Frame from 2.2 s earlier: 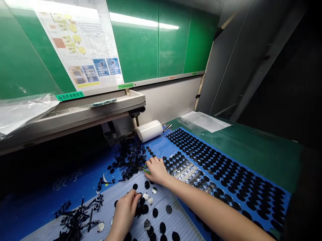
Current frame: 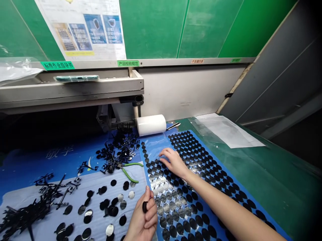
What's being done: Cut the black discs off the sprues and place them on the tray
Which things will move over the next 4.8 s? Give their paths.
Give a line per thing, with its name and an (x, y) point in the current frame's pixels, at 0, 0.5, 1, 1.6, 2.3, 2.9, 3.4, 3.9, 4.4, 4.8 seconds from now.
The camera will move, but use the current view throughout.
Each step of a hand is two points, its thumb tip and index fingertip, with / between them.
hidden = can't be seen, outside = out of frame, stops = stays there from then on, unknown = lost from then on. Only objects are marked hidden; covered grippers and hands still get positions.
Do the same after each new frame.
black disc: (145, 207) (151, 198) (165, 158) (165, 160) hidden hidden hidden hidden hidden hidden
black disc: hidden hidden (126, 186) (147, 185) (162, 189) (171, 157) (170, 159) hidden hidden hidden
black disc: hidden hidden hidden hidden hidden (152, 195) (153, 194) (155, 189) (173, 154) hidden
left hand: (146, 185)/(152, 194) (148, 181)/(155, 189) (127, 187)/(127, 190) (144, 185)/(145, 187) (157, 197)/(161, 186) (155, 194)/(156, 197) (157, 193)/(154, 194) (156, 190)/(151, 183) (120, 197)/(122, 193) (118, 197)/(117, 192)
right hand: (160, 160)/(158, 159) (150, 191)/(151, 196) (165, 156)/(164, 154) (164, 157)/(163, 155) (158, 182)/(158, 184) (170, 156)/(170, 155) (170, 156)/(171, 155) (157, 188)/(156, 185) (173, 151)/(173, 149) unknown

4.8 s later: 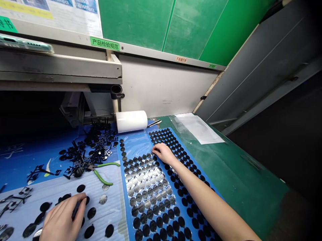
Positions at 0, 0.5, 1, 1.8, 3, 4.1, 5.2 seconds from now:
black disc: (86, 199) (126, 197) (128, 157) (128, 155) hidden hidden hidden
black disc: hidden hidden (102, 199) (106, 205) (134, 153) hidden hidden
black disc: hidden hidden hidden hidden (102, 200) (135, 149) hidden
black disc: hidden hidden hidden hidden hidden (87, 213) (120, 190)
left hand: (85, 204)/(85, 199) (124, 195)/(123, 194) (104, 209)/(107, 198) (105, 202)/(105, 201) (99, 203)/(103, 204) (83, 214)/(90, 208) (121, 189)/(114, 187)

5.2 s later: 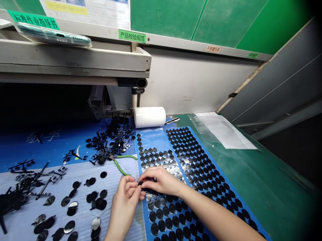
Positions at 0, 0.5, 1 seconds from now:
black disc: (140, 184) (160, 148) (159, 148)
right hand: (140, 185)/(139, 184) (159, 146)/(158, 144) (158, 146)/(158, 143)

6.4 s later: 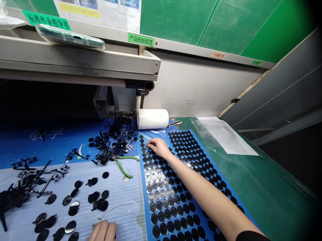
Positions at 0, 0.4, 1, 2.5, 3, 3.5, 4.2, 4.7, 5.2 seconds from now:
black disc: hidden hidden hidden hidden hidden (115, 229) (134, 209) (155, 146) (155, 148)
right hand: (148, 145)/(147, 143) (147, 146)/(147, 143) (149, 147)/(148, 144) (152, 144)/(152, 142) (152, 146)/(152, 143) (148, 148)/(147, 146) (134, 194)/(137, 198) (155, 145)/(154, 142) (154, 149)/(152, 146)

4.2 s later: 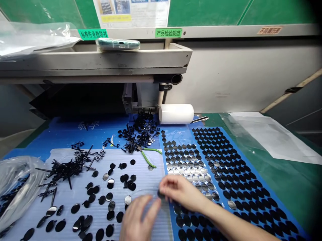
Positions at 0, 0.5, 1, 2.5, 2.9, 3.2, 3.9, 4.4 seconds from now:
black disc: (161, 194) (178, 141) (179, 143) hidden hidden hidden hidden hidden
black disc: hidden hidden (157, 187) (184, 139) hidden hidden hidden hidden
black disc: hidden hidden hidden hidden (155, 183) (160, 172) (182, 143) (187, 141)
black disc: hidden hidden hidden hidden hidden hidden (173, 140) (175, 132)
right hand: (161, 181)/(162, 185) (178, 140)/(177, 138) (177, 144)/(175, 141) (183, 139)/(182, 136) (163, 178)/(160, 176) (165, 173)/(164, 172) (183, 138)/(183, 139) (187, 139)/(187, 137)

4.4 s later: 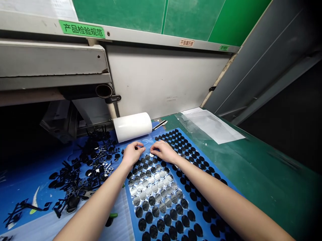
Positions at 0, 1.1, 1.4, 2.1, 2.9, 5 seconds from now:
black disc: (137, 147) (139, 150) (136, 149) (149, 165) (145, 165) hidden
left hand: (145, 147)/(144, 144) (146, 148)/(146, 146) (138, 145)/(139, 143) (151, 166)/(152, 166) (145, 165)/(149, 159) outside
right hand: (151, 152)/(151, 149) (153, 149)/(153, 149) (155, 151)/(155, 149) (158, 150)/(157, 150) (154, 149)/(154, 149) (129, 158)/(129, 154)

